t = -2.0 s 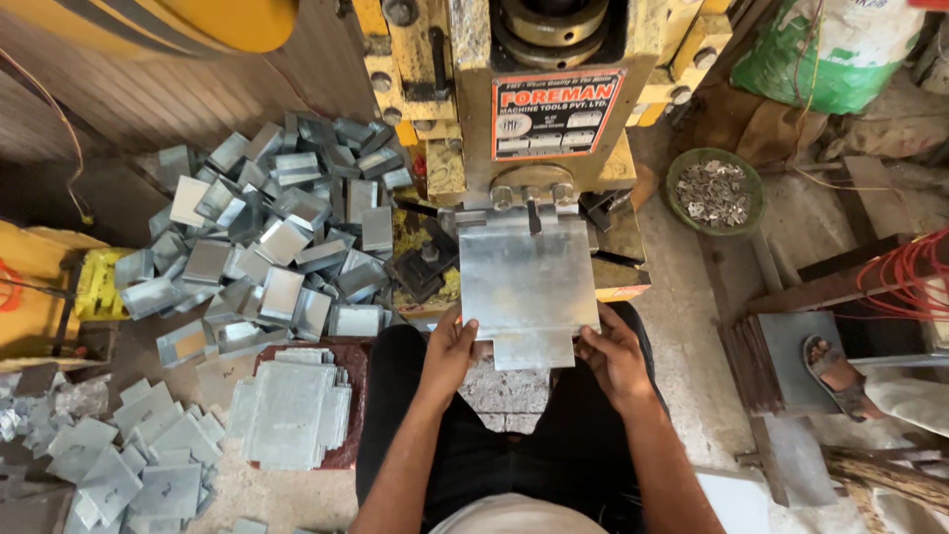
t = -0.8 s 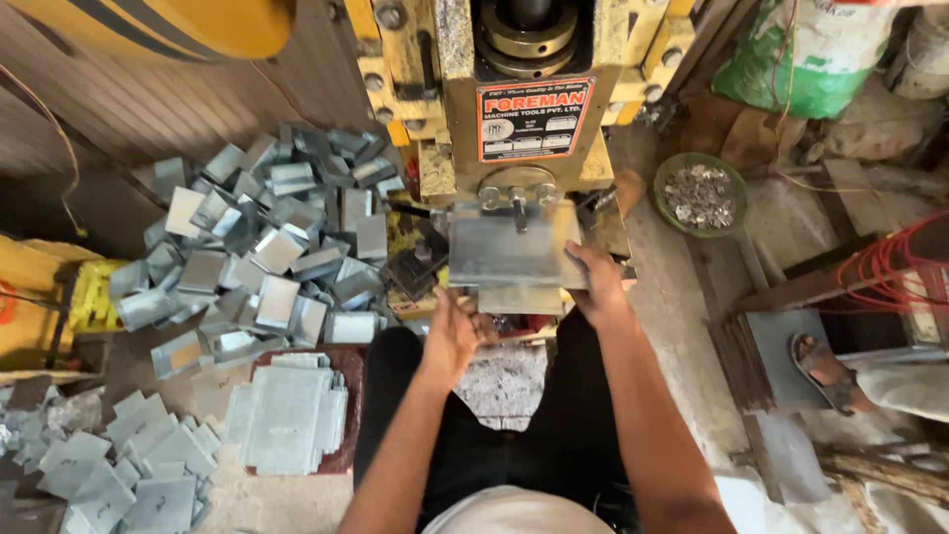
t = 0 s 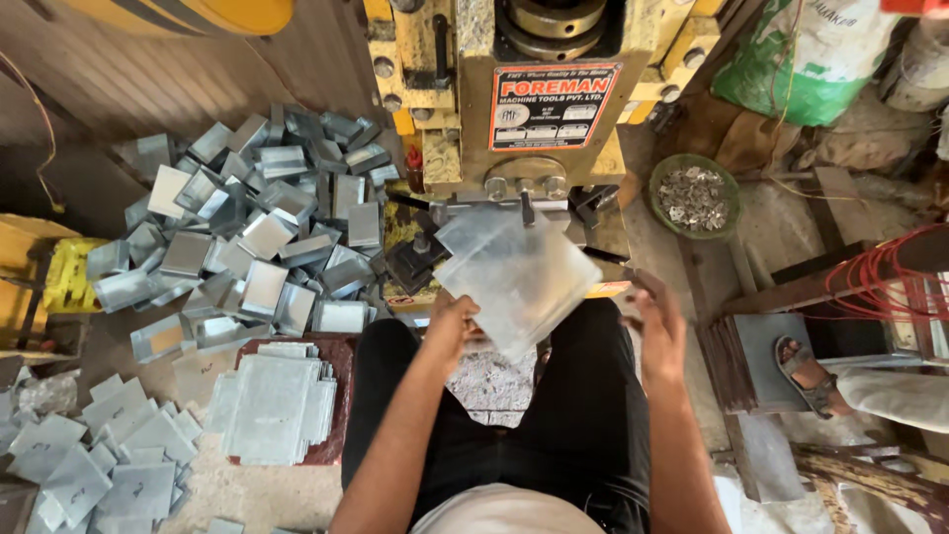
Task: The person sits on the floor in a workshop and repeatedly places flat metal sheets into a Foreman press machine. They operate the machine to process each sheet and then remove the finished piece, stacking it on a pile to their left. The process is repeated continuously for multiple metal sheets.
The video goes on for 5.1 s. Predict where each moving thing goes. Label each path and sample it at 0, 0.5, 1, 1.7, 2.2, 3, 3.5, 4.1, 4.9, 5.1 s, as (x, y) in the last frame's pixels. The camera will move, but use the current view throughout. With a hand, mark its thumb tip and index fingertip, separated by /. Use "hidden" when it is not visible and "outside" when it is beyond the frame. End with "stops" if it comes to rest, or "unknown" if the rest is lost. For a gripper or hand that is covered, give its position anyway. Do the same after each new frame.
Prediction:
notched galvanized metal sheet: (517, 277) (520, 267) (518, 256) (538, 249) (519, 255) (514, 252) (510, 226) (530, 245) (522, 235) (518, 231)
left hand: (471, 311)/(467, 303) (459, 309)/(470, 317) (445, 287)/(466, 294) (479, 294)/(493, 288) (482, 305)/(480, 288) (475, 344)/(500, 336) (517, 251)/(521, 268) (473, 294)/(467, 270) (469, 278)/(461, 251) (467, 278)/(458, 249)
right hand: (642, 294)/(637, 278) (589, 291)/(574, 287) (601, 276)/(575, 268) (605, 256)/(594, 249) (529, 314)/(519, 298) (530, 296)/(523, 302) (576, 292)/(541, 294) (567, 279)/(591, 248) (546, 273)/(574, 227) (545, 273)/(573, 232)

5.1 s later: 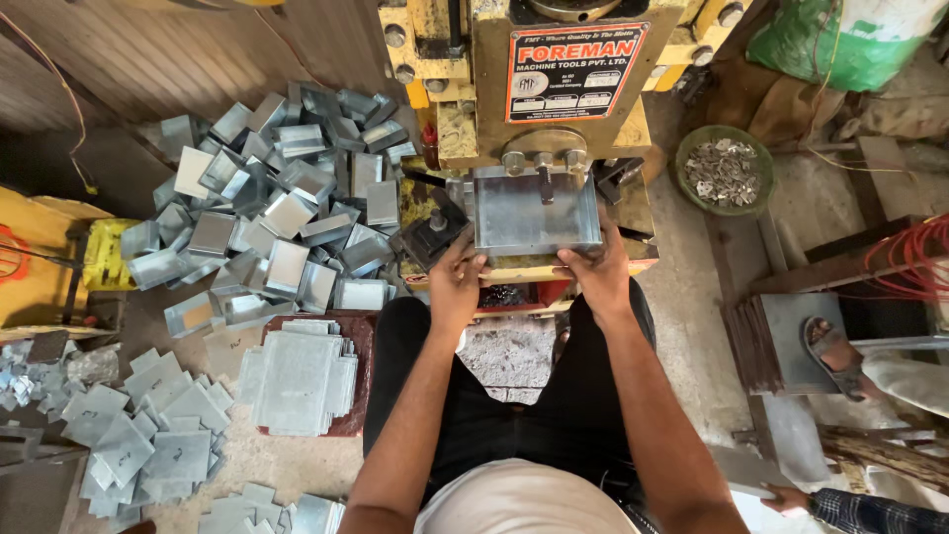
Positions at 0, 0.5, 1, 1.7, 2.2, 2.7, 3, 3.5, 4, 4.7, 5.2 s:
notched galvanized metal sheet: (535, 211) (540, 211) (542, 264) (340, 269) (280, 209) stops
notched galvanized metal sheet: (297, 380) (297, 380) (297, 380) (297, 380) (297, 380) (298, 374) (288, 368) (415, 304) (536, 253) (538, 240) (537, 228)
left hand: (484, 259)/(473, 229) (488, 248)/(457, 213) (459, 314)/(475, 322) (312, 344)/(324, 347) (353, 375)/(335, 352) (285, 414)/(265, 438) (273, 387)/(281, 389) (353, 340)/(365, 341) (476, 296)/(480, 293) (468, 275)/(479, 267) (457, 265)/(493, 251)
right hand: (563, 252)/(593, 210) (563, 256)/(608, 212) (593, 276)/(594, 258) (432, 373)/(412, 346) (492, 346)/(481, 339) (475, 344)/(466, 339) (469, 343)/(460, 337) (521, 350)/(508, 315) (592, 300)/(588, 275) (618, 261)/(603, 241) (612, 221)/(600, 217)

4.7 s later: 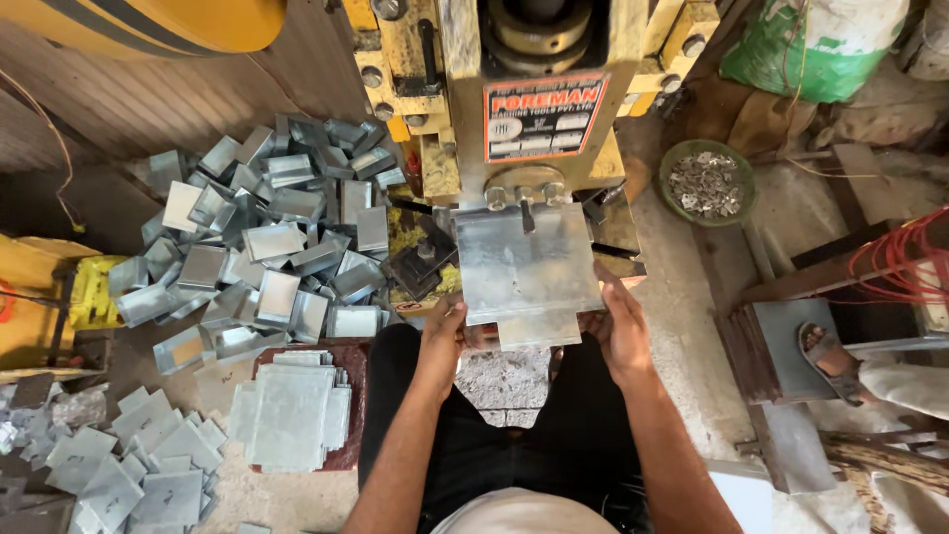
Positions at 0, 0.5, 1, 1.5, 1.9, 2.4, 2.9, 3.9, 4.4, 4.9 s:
notched galvanized metal sheet: (528, 267) (527, 255) (502, 285) (525, 262) (526, 260) (524, 261) (527, 253) (516, 260) (523, 248) (544, 329)
left hand: (460, 307)/(471, 298) (449, 298)/(484, 282) (508, 333)/(495, 305) (467, 313)/(473, 301) (466, 310)/(480, 306) (446, 301)/(476, 309) (464, 300)/(498, 307) (482, 329)/(489, 333) (529, 275)/(538, 287) (488, 332)/(495, 321)
right hand: (608, 287)/(592, 266) (600, 246)/(588, 242) (603, 410)/(576, 409) (598, 302)/(588, 282) (606, 295)/(594, 272) (615, 285)/(591, 270) (595, 250)/(585, 251) (538, 305)/(530, 309) (574, 302)/(549, 306) (652, 283)/(583, 271)

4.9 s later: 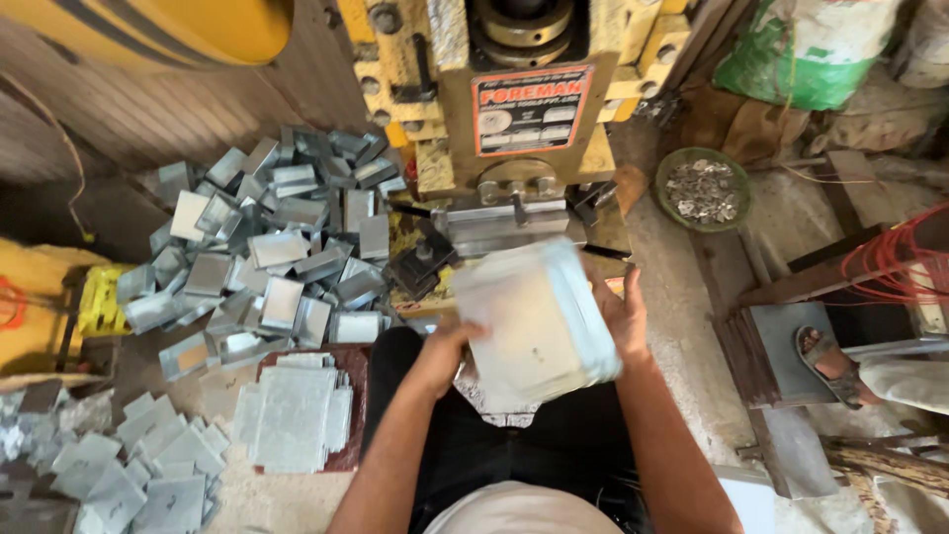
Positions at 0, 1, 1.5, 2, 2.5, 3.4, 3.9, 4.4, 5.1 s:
notched galvanized metal sheet: (534, 322) (515, 238) (512, 237) (515, 242) (517, 302) (378, 348) (253, 334) (186, 313) (186, 313)
left hand: (478, 325)/(486, 316) (471, 287)/(453, 255) (469, 286)/(447, 253) (467, 278)/(437, 251) (440, 326)/(451, 327) (332, 404)/(309, 399) (261, 371)/(280, 362) (346, 404)/(316, 383) (303, 471)/(280, 491)
right hand: (637, 275)/(571, 265) (548, 274)/(566, 238) (544, 276)/(565, 239) (540, 277)/(579, 233) (553, 314)/(580, 280) (456, 381)/(445, 362) (470, 383)/(462, 373) (461, 398)/(454, 390) (462, 392)/(457, 384)

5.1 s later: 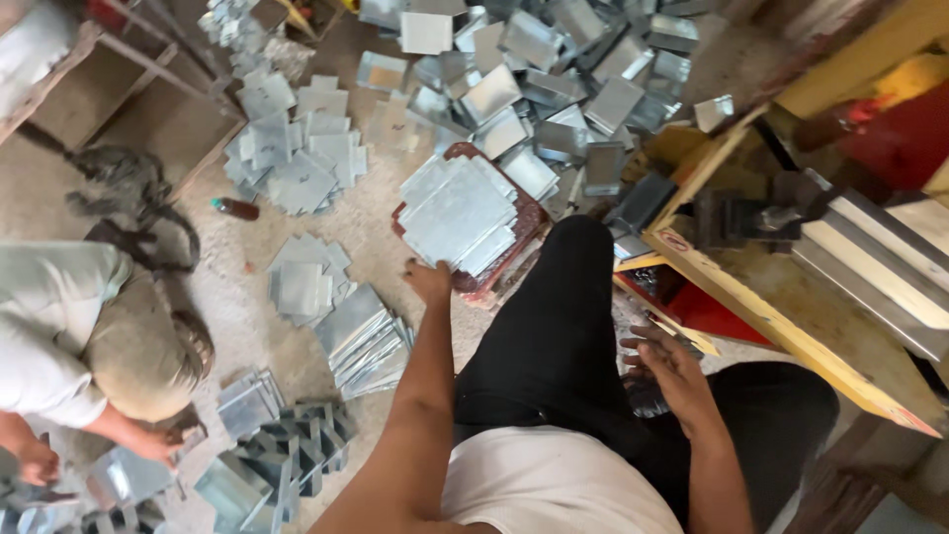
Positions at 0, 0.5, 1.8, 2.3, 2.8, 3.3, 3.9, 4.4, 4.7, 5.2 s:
notched galvanized metal sheet: (457, 214) (458, 214) (824, 331) (833, 317) (839, 325) (863, 319) (825, 302) (812, 294) (812, 286) (858, 296)
left hand: (434, 259)/(408, 255) (444, 235)/(443, 242) (729, 290)/(740, 301) (727, 306)/(740, 297) (726, 278)/(745, 306) (758, 313)/(769, 301) (756, 284)/(755, 277) (722, 288)/(733, 290) (720, 260)/(724, 286) (732, 256)/(764, 292)
right hand: (641, 345)/(633, 330) (619, 327)/(609, 310) (842, 417)/(837, 406) (855, 404)/(895, 384) (923, 433)/(891, 393) outside/(940, 371) (867, 420)/(906, 407) (852, 389)/(872, 365) (894, 381)/(847, 370) outside/(931, 345)

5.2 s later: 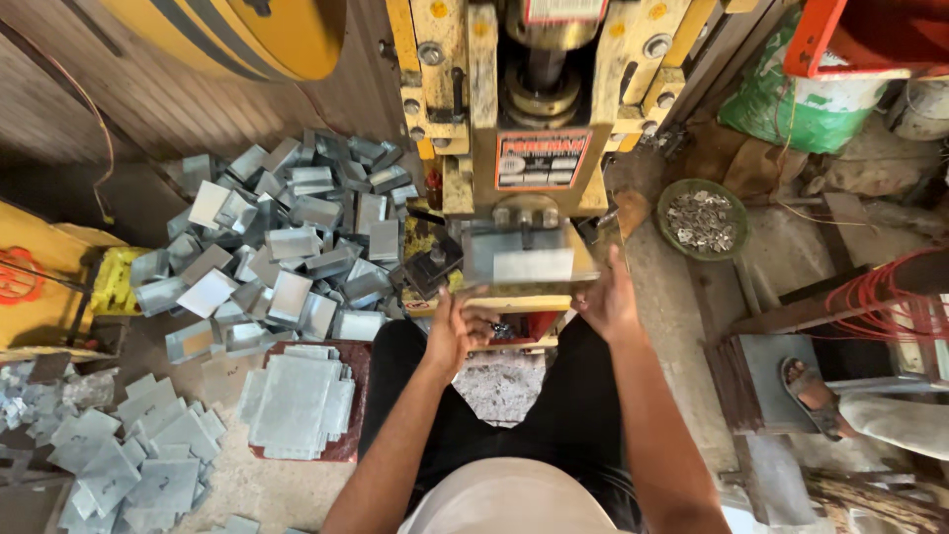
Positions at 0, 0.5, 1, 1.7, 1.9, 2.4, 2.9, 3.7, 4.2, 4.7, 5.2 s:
notched galvanized metal sheet: (528, 255) (529, 269) (520, 270) (522, 261) (521, 264) (549, 327) (522, 253) (521, 252) (534, 243) (506, 325) (342, 330)
left hand: (440, 290)/(486, 292) (487, 309)/(483, 295) (478, 308)/(481, 299) (518, 343)/(515, 354) (519, 287)/(526, 311) (487, 302)/(493, 311) (484, 296)/(465, 262) (477, 282)/(451, 274) (487, 299)/(460, 248) (419, 353)/(442, 359) (321, 374)/(330, 371)
right hand: (612, 249)/(577, 252) (551, 315)/(550, 305) (540, 311)/(533, 314) (539, 314)/(537, 309) (557, 314)/(548, 314) (632, 299)/(585, 281) (542, 295)/(574, 255) (547, 286)/(577, 257) (566, 271)/(580, 258) (540, 338)/(563, 307) (416, 427)/(406, 403)

